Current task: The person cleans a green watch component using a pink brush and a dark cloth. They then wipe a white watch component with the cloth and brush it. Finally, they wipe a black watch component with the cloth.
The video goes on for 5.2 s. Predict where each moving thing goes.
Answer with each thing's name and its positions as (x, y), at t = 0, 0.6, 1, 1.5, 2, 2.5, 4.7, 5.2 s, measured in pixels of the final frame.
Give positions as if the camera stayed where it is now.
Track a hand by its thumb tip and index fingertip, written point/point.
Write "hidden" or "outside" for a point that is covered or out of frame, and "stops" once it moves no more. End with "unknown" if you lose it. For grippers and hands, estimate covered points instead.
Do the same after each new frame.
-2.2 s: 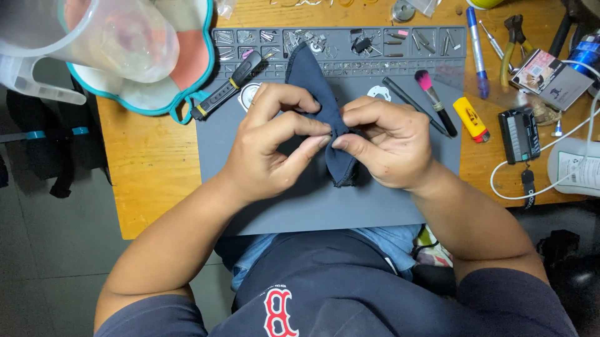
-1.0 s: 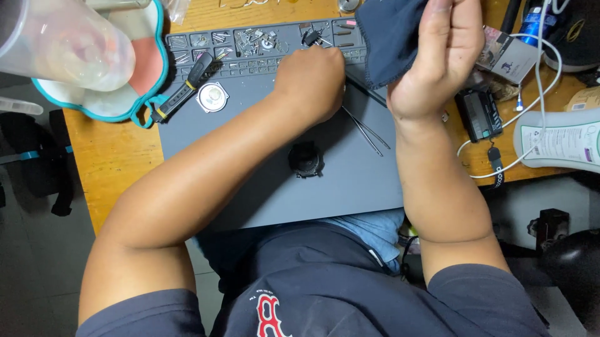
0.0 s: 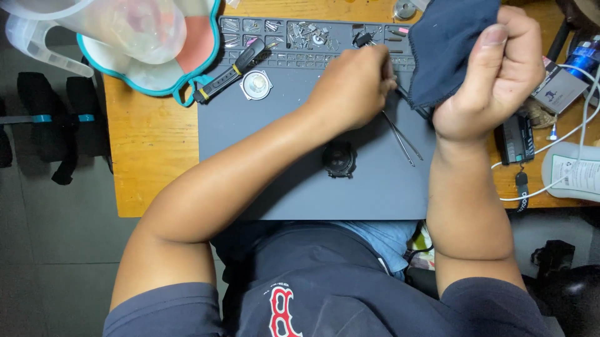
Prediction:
dark navy cleaning cloth: (446, 51) (354, 88) (363, 72) (351, 79) (349, 84) (338, 85) (227, 11) (232, 12)
white plastic watch ring: hidden (355, 102) (373, 98) (362, 89) (356, 93) (351, 97) outside (258, 9)
left hand: (376, 82)/(379, 78) (340, 109)/(342, 104) (298, 79)/(320, 50) (332, 95)/(344, 88) (316, 83)/(318, 82) (332, 100)/(329, 87) (253, 20)/(252, 14) (264, 28)/(261, 20)
right hand: (496, 35)/(481, 25) (355, 109)/(370, 86) (380, 100)/(400, 98) (374, 84)/(382, 80) (376, 88)/(383, 83) (361, 97)/(364, 92) unknown

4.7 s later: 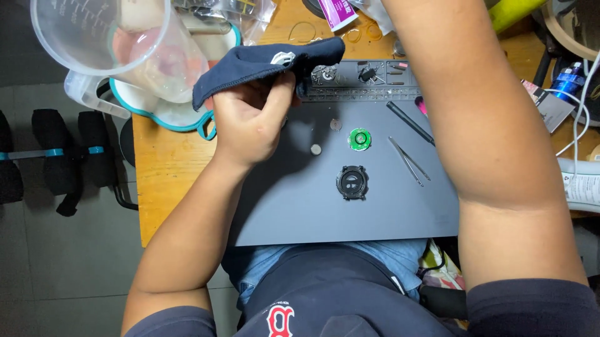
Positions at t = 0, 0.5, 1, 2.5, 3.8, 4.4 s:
dark navy cleaning cloth: (267, 67) (271, 67) (298, 80) (364, 115) (361, 124) (361, 110)
white plastic watch ring: (282, 58) (293, 64) (320, 89) (368, 135) (362, 141) (360, 129)
left hand: (290, 73)/(289, 69) (298, 80)/(294, 73) (323, 97)/(330, 100) (355, 138)/(358, 137) (364, 142)/(355, 146) (357, 136)/(353, 142)

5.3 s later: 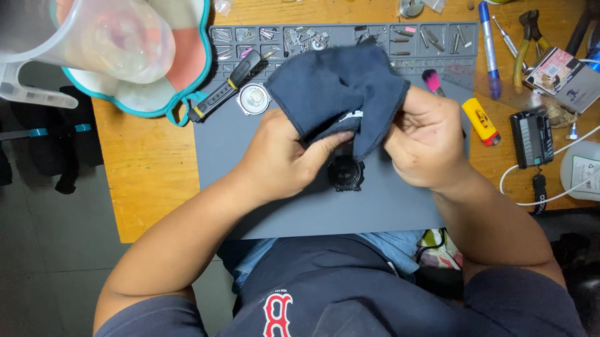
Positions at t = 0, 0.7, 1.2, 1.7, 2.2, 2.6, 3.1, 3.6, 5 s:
dark navy cleaning cloth: (339, 94) (358, 84) (412, 99) (417, 123) (404, 111) (386, 102) (352, 101) (348, 93) (317, 104)
white plastic watch ring: (351, 116) (390, 101) (387, 114) (367, 154) (344, 116) (377, 108) (354, 125) (339, 89) (347, 96)
pink-bristled brush with black handle: (435, 86) (435, 86) (435, 86) (435, 86) (435, 86) (435, 86) (435, 86) hidden (407, 114)
left hand: (346, 131)/(353, 104) (339, 141)/(357, 124) (289, 145)/(280, 159) (349, 164)/(351, 144) (332, 117)/(333, 109) (334, 115)/(329, 96) (323, 93)/(362, 94) (292, 81)/(338, 63) (336, 107)/(344, 83)
right hand: (362, 118)/(358, 114) (391, 112)/(405, 90) (389, 115)/(407, 90) (475, 124)/(410, 91) (429, 122)/(423, 96) (386, 112)/(403, 85) (375, 115)/(378, 105) (462, 80)/(458, 77) (385, 111)/(384, 90)

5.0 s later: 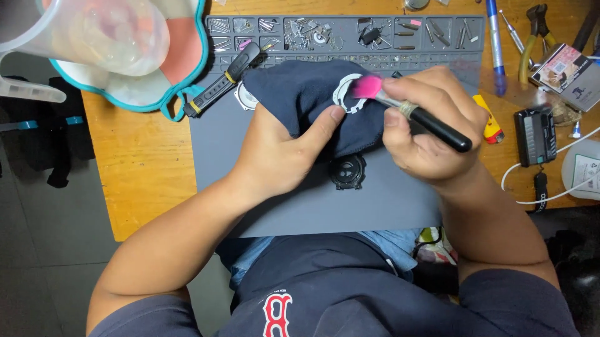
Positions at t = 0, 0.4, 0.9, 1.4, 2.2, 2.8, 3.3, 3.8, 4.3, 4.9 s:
dark navy cleaning cloth: (319, 101) (325, 91) (347, 97) (329, 93) (323, 83) (324, 82) (327, 86) (319, 91) (341, 116) (339, 86)
white plastic watch ring: (350, 93) (356, 95) (358, 124) (348, 100) (348, 102) (352, 109) (353, 112) (350, 111) (353, 103) (355, 97)
pink-bristled brush with black handle: (412, 112) (405, 136) (435, 147) (408, 146) (423, 127) (415, 131) (429, 115) (396, 117) (418, 113) (416, 139)
left hand: (339, 105)/(346, 79) (330, 100)/(346, 74) (343, 135)/(352, 106) (332, 111)/(342, 90) (341, 114)/(344, 81) (341, 121)/(349, 92) (341, 123)/(349, 90) (350, 113)/(357, 105) (339, 105)/(350, 101) (336, 111)/(354, 88)
right hand: (390, 109)/(389, 87) (381, 133)/(375, 110) (403, 147)/(394, 127) (389, 137)/(389, 121) (399, 127)/(399, 109) (394, 128)/(391, 116) (406, 117)/(404, 104) (362, 125)/(376, 120) (391, 123)/(398, 93) (391, 140)/(384, 115)

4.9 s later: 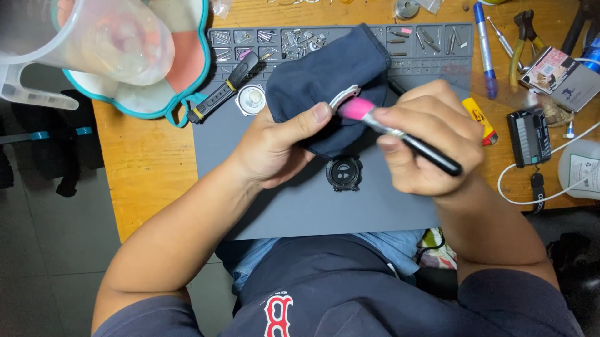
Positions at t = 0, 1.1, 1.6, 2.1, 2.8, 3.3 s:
dark navy cleaning cloth: (328, 89) (324, 80) (322, 83) (307, 77) (329, 97) (211, 123)
white plastic watch ring: (343, 98) (339, 96) (347, 102) (337, 90) (370, 119) (406, 103)
pink-bristled brush with black handle: (401, 137) (413, 142) (389, 158) (438, 70) (431, 70) hidden
left hand: (326, 111)/(343, 90) (323, 116)/(338, 82) (332, 121)/(340, 90) (323, 111)/(324, 78) (348, 129)/(349, 115) (209, 130)/(160, 81)
right hand: (378, 137)/(371, 115) (399, 141)/(395, 113) (374, 158)/(364, 133) (432, 83)/(461, 78) (367, 126)/(376, 86) (390, 118)/(410, 81)

